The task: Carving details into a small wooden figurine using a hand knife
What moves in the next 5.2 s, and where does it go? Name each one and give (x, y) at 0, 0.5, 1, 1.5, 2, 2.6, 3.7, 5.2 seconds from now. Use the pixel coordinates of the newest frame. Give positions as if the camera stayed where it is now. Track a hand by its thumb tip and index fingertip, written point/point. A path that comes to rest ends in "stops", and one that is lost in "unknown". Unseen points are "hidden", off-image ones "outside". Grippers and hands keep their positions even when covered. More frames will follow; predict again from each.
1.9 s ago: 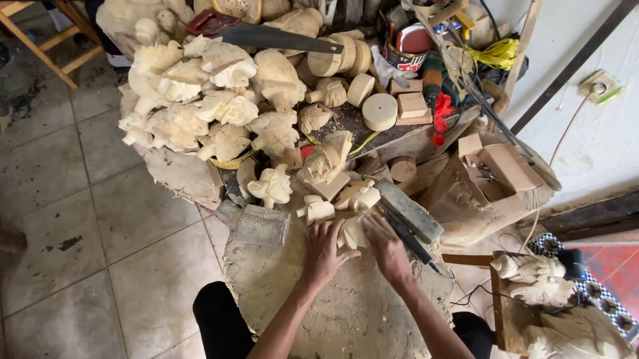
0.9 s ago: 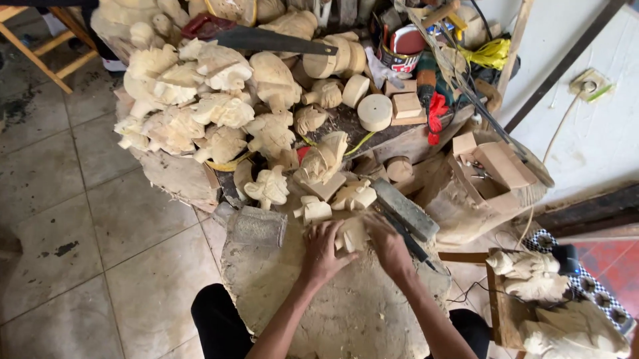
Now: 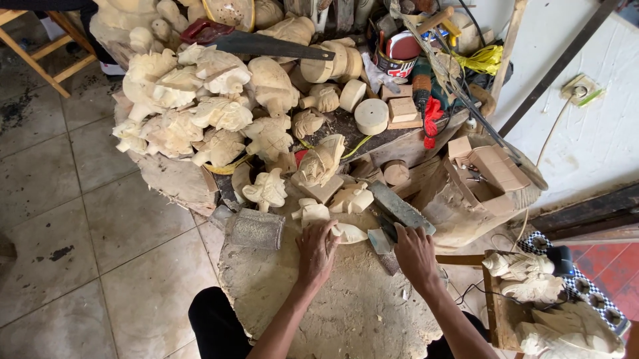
small pale wooden figurine: (346, 233) (341, 233) (346, 223) (346, 223) (344, 224) (346, 220) stops
dark corded rotary carving tool: (390, 227) (389, 226) (382, 229) (378, 234) (372, 244) (369, 240) (365, 234) (362, 229)
right hand: (399, 245)/(397, 226) (393, 239)/(392, 220) (393, 260)/(386, 221) (386, 256)/(388, 223) (373, 258)/(375, 231) (370, 257)/(368, 230) (359, 254)/(362, 241) (358, 248)/(357, 237)

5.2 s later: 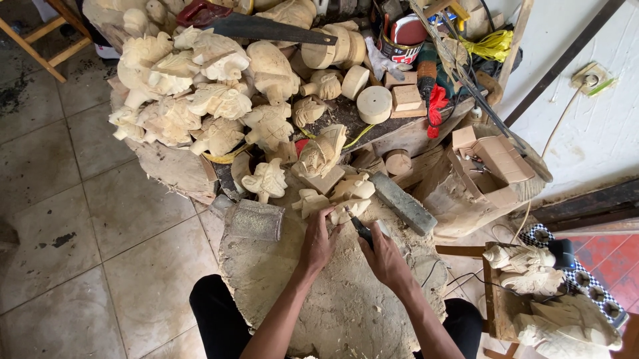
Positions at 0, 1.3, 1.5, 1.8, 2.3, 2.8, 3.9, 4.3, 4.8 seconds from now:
right hand: (358, 241)/(358, 229) (368, 237)/(368, 218) (366, 239)/(366, 220) (364, 237)/(362, 222) (365, 235)/(362, 221) (366, 235)/(363, 218) (368, 242)/(362, 218) (365, 240)/(359, 218) (363, 240)/(357, 222)

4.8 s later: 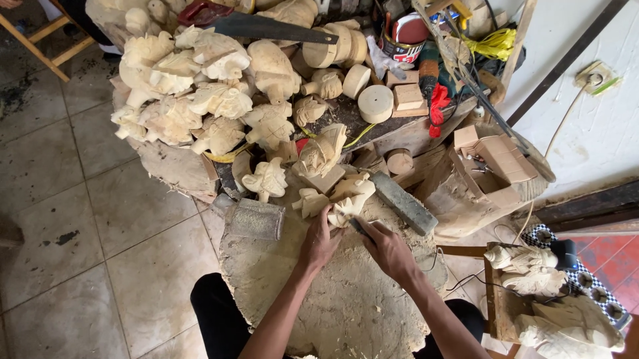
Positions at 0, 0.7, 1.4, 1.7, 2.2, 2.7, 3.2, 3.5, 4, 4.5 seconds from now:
right hand: (362, 241)/(356, 223) (361, 241)/(353, 223) (363, 242)/(357, 224) (365, 243)/(360, 226) (364, 247)/(358, 227) (364, 246)/(357, 226) (369, 240)/(366, 216) stops

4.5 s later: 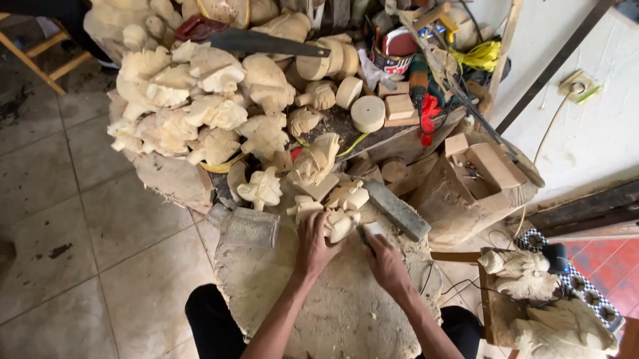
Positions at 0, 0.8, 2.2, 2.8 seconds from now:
dark corded rotary carving tool: (365, 238) (362, 242) (348, 242) (347, 239)
right hand: (364, 248)/(360, 228) (362, 253)/(357, 231) (351, 253)/(344, 232) (350, 246)/(346, 225)

